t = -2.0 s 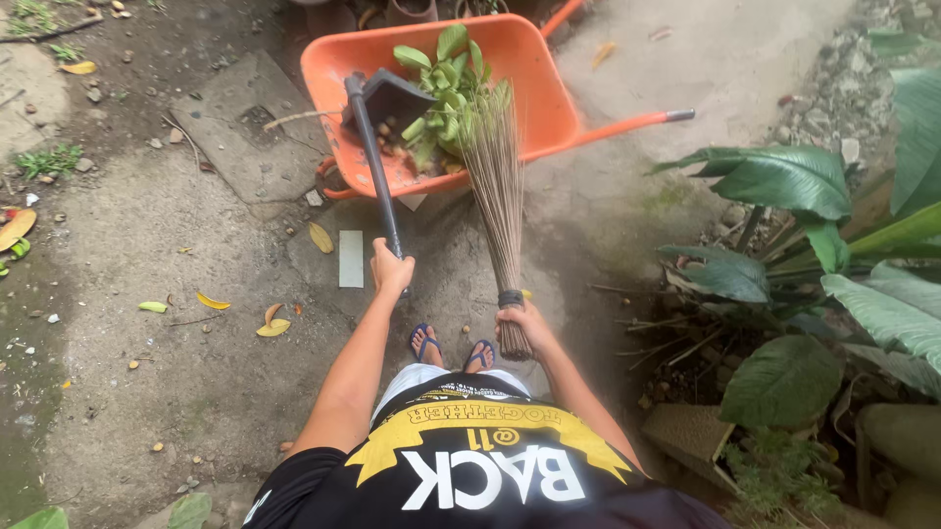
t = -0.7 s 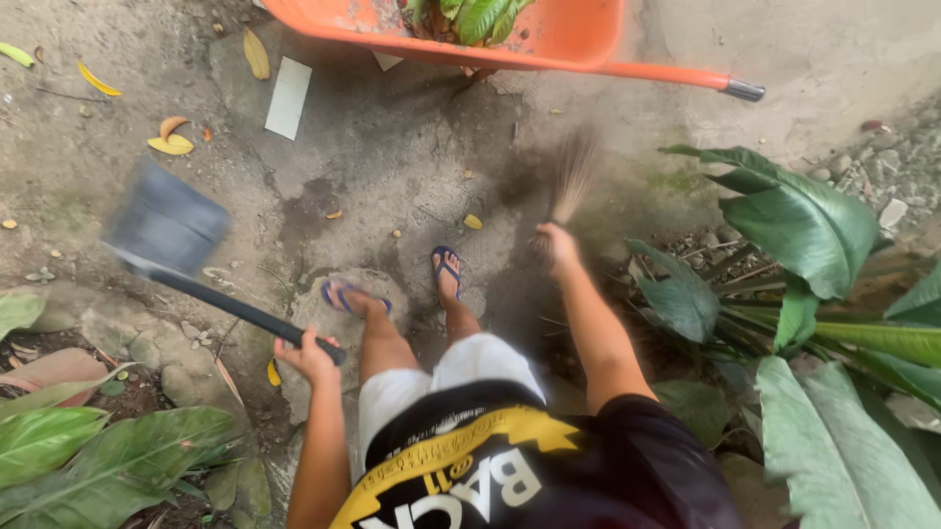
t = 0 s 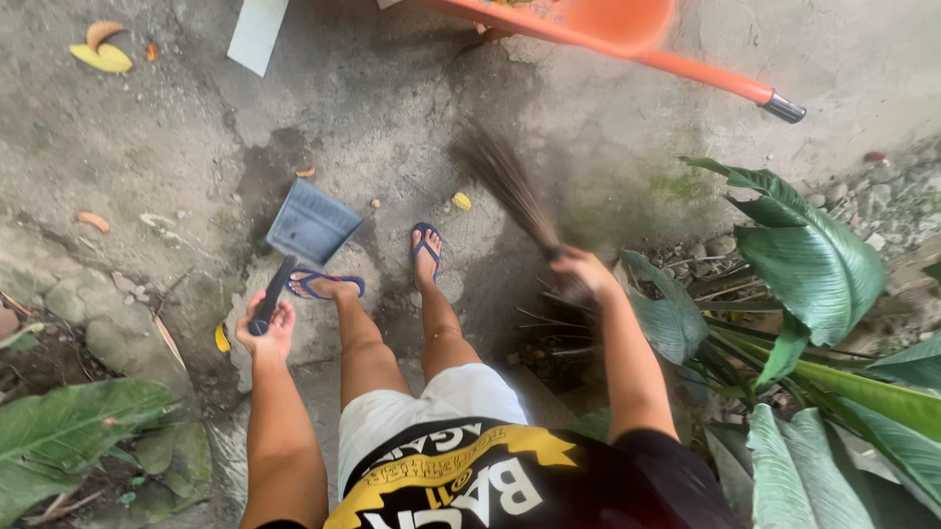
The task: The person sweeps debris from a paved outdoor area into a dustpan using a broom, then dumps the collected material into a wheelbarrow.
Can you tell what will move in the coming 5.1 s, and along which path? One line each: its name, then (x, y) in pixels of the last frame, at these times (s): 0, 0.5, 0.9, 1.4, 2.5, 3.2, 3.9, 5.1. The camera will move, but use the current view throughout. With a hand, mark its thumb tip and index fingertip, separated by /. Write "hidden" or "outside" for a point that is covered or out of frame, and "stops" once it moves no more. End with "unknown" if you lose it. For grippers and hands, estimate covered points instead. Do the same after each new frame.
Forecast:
stick broom: (515, 198) (517, 229) (473, 247) (385, 260) (315, 187) (236, 189) (242, 273) (155, 399)
gray long-handled dustpan: (307, 235) (283, 206) (279, 221) (308, 242) (245, 270) (243, 292) (220, 337) (193, 445)
left hand: (246, 305)/(259, 285) (276, 296)/(261, 284) (300, 279)/(277, 260) (325, 282)/(308, 271) (267, 320)/(250, 319) (270, 328)/(258, 333) (255, 392)/(249, 395) (229, 473)/(232, 477)
right hand: (557, 267)/(557, 248) (506, 260)/(501, 269) (505, 307)/(505, 295) (402, 315)/(407, 296) (366, 261)/(371, 220) (317, 249)/(305, 200) (341, 310)/(326, 266) (232, 411)/(204, 379)

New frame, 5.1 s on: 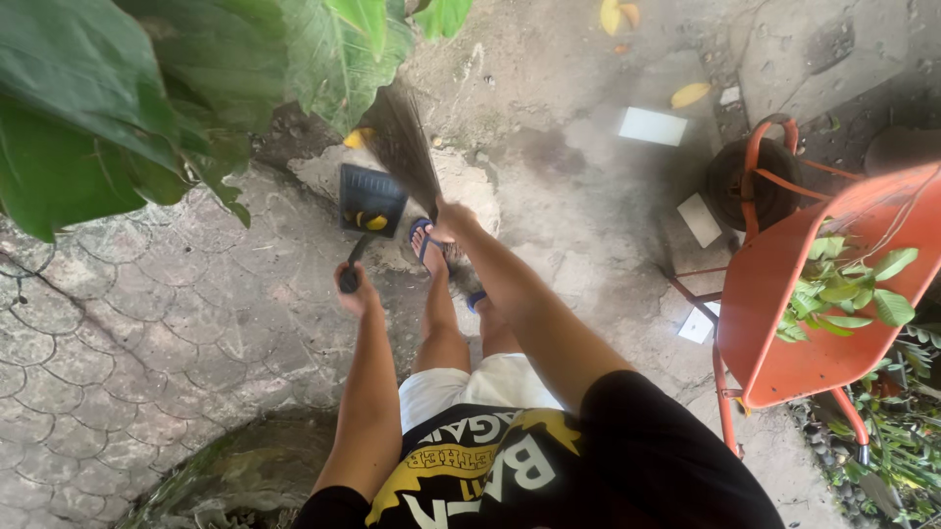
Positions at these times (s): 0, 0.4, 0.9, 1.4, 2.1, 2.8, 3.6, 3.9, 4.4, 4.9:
stick broom: (409, 154) (437, 169) (413, 201) (434, 119) (451, 208) (472, 223) (485, 185) (575, 33) (545, 26) outside
gray long-handled dustpan: (369, 207) (364, 207) (359, 208) (366, 207) (361, 210) (374, 207) (405, 181) (448, 89) (482, 11) outside
yellow fallen leaf: (357, 138) (364, 149) (363, 152) (355, 207) (347, 216) (361, 204) (388, 180) (433, 89) (463, 27) outside
left hand: (354, 256)/(344, 258) (336, 264)/(327, 264) (337, 262)/(327, 261) (344, 268)/(333, 266) (343, 274)/(330, 270) (358, 267)/(343, 254) (327, 232)/(323, 232) (368, 152)/(365, 156) (446, 40)/(422, 45) outside
right hand: (432, 240)/(441, 196) (484, 242)/(482, 211) (457, 266)/(452, 223) (458, 205)/(462, 153) (492, 279)/(488, 238) (517, 295)/(513, 267) (528, 285)/(531, 243) (583, 157)/(599, 116) (581, 104)/(577, 97) (721, 126)/(728, 96)

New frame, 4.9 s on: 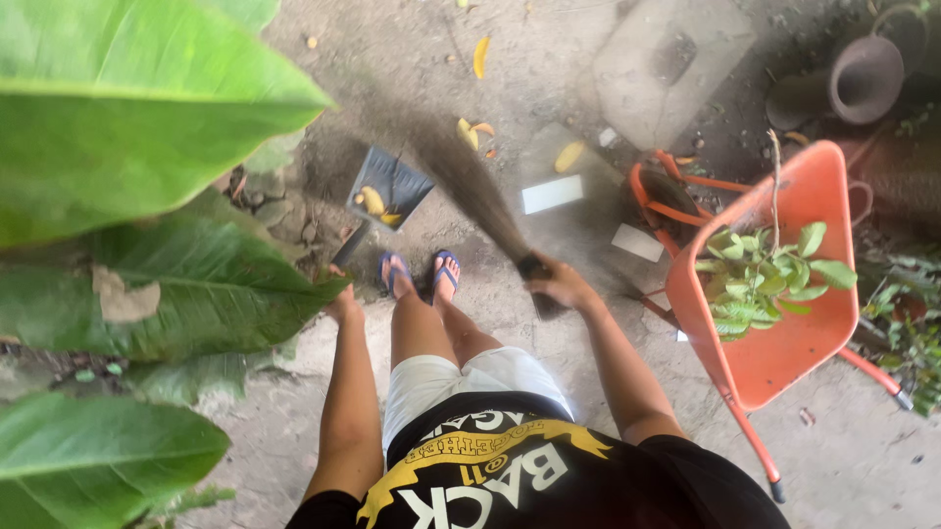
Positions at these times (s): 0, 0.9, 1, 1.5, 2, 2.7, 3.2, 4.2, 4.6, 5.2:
stick broom: (478, 198) (494, 61) (466, 79) (489, 118) (662, 209) (698, 404) (734, 380) (592, 171) (527, 154) (482, 112)
gray long-handled dustpan: (387, 194) (412, 37) (411, 35) (448, 29) (641, 68) (872, 326) (914, 297) (465, 68) (465, 64) (455, 51)
yellow fallen leaf: (372, 200) (394, 46) (395, 44) (433, 45) (608, 67) (863, 303) hidden hidden hidden hidden
oval tan fallen leaf: (568, 156) (568, 156) (568, 156) (568, 156) (568, 156) (568, 156) (568, 156) (494, 134) (460, 124) (442, 114)
left hand: (326, 268)/(307, 269) (385, 53)/(369, 46) (383, 49)/(370, 43) (358, 52)/(351, 51) (496, 86)/(493, 83) (703, 342)/(711, 350) (708, 315)/(723, 324) (422, 88)/(422, 75) (433, 88)/(431, 70) (428, 82)/(426, 67)
right hand: (526, 293)/(531, 252) (479, 135)/(493, 115) (462, 153)/(476, 131) (505, 247)/(521, 203) (555, 341)/(611, 315) (564, 445)/(611, 444) (562, 421)/(622, 429) (557, 197)/(567, 194) (534, 232)/(533, 222) (493, 187)/(493, 180)

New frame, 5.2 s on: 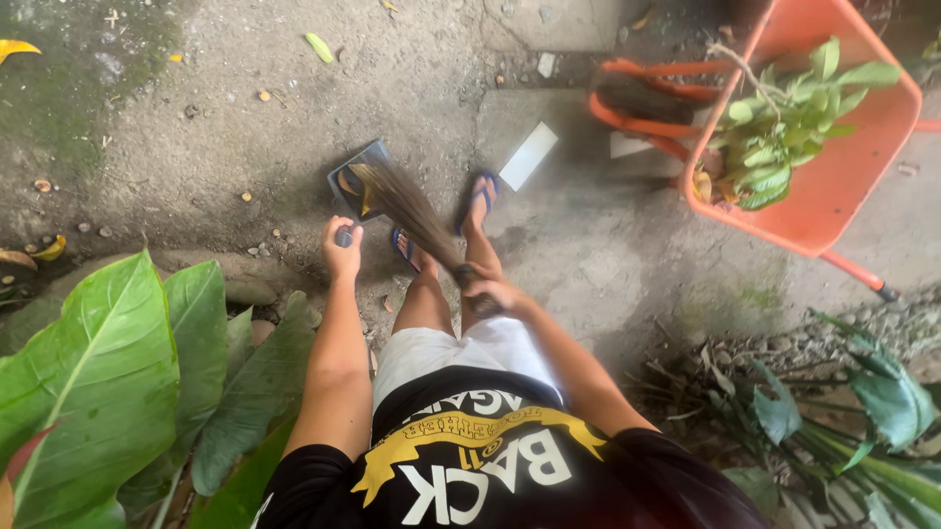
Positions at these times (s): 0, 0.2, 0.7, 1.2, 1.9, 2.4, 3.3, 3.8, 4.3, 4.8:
stick broom: (419, 223) (498, 186) (515, 131) (539, 82) outside outside outside outside outside outside
gray long-handled dustpan: (362, 187) (372, 178) (407, 107) (405, 99) (381, 24) outside outside outside outside outside
oval tan fallen leaf: (385, 169) (378, 169) (402, 116) (403, 116) (395, 57) (353, 45) (314, 41) outside outside outside
left hand: (361, 230)/(350, 223) (350, 219)/(339, 214) (407, 159)/(394, 151) (402, 155)/(389, 146) (355, 126)/(343, 123) (306, 74)/(291, 73) (253, 64)/(242, 73) outside outside outside
right hand: (471, 291)/(467, 265) (545, 260)/(538, 238) (536, 186)/(531, 165) (541, 162)/(545, 144) (601, 70)/(607, 40) outside outside outside outside outside

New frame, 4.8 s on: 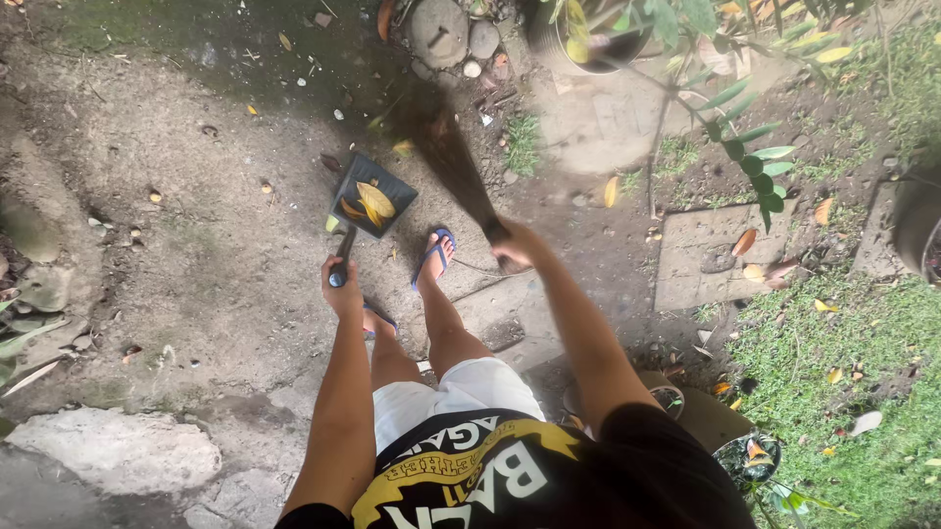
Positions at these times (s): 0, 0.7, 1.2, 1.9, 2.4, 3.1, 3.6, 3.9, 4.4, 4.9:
stick broom: (456, 169) (446, 215) (429, 139) (412, 171) (397, 187) (386, 216) (463, 328) (496, 345) (430, 343) (470, 363)
gray long-handled dustpan: (369, 201) (363, 208) (357, 218) (349, 228) (348, 244) (342, 269) (341, 310) (349, 349) (346, 374) (367, 362)
left hand: (352, 260)/(340, 256) (358, 278)/(342, 271) (353, 299)/(338, 290) (361, 306)/(345, 300) (372, 321)/(357, 314) (376, 330)/(354, 327) (368, 374)/(347, 361) (351, 427)/(333, 410) (352, 433)/(334, 420) (367, 423)/(351, 408)
right hand: (494, 255)/(490, 215) (468, 290)/(466, 262) (462, 235)/(465, 184) (479, 271)/(467, 224) (456, 250)/(453, 233) (436, 282)/(430, 249) (514, 400)/(507, 368) (514, 375)/(510, 375) (480, 413)/(485, 373) (521, 392)/(510, 395)

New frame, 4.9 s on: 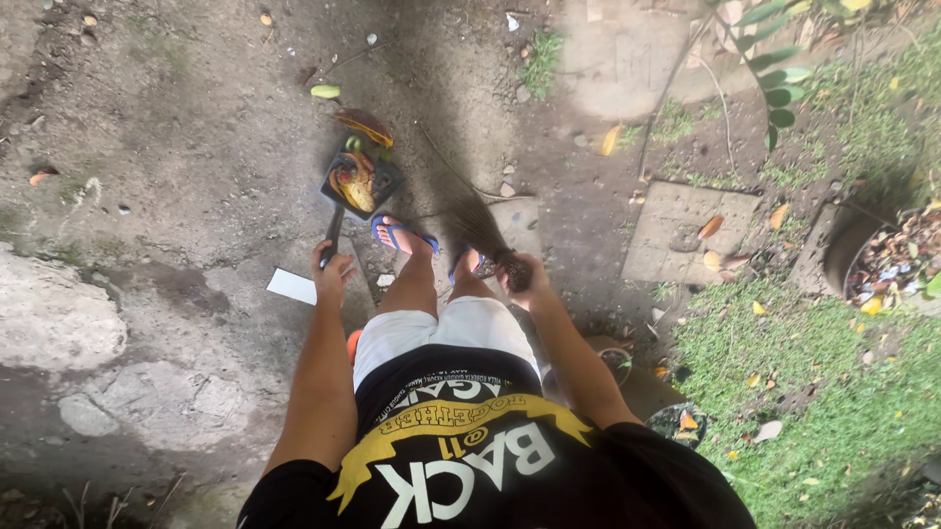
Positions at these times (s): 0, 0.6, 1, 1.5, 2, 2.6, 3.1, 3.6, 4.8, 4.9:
stick broom: (470, 213) (532, 211) (483, 164) (530, 214) (541, 163) (548, 146) (583, 66) (595, 56) (423, 128) (423, 153)
gray long-handled dustpan: (359, 187) (385, 185) (382, 186) (364, 189) (338, 193) (371, 172) (385, 161) (383, 164) (361, 181) (362, 186)
pale green fallen leaf: (325, 91) (325, 91) (325, 91) (325, 91) (325, 91) (325, 91) (325, 91) (325, 91) (325, 91) (306, 128)
left hand: (345, 253)/(328, 237) (364, 249)/(349, 232) (359, 252)/(342, 235) (346, 256)/(330, 238) (336, 263)/(315, 249) (369, 242)/(348, 231) (385, 231)/(363, 222) (394, 227)/(374, 219) (389, 237)/(369, 232) (390, 238)/(369, 233)
right hand: (518, 250)/(504, 256) (499, 253)/(501, 246) (470, 259)/(499, 225) (516, 250)/(511, 255) (514, 215)/(520, 210) (614, 219)/(608, 217) (580, 127)/(579, 122) (604, 129)/(600, 117) (477, 188)/(469, 160) (490, 194)/(477, 162)

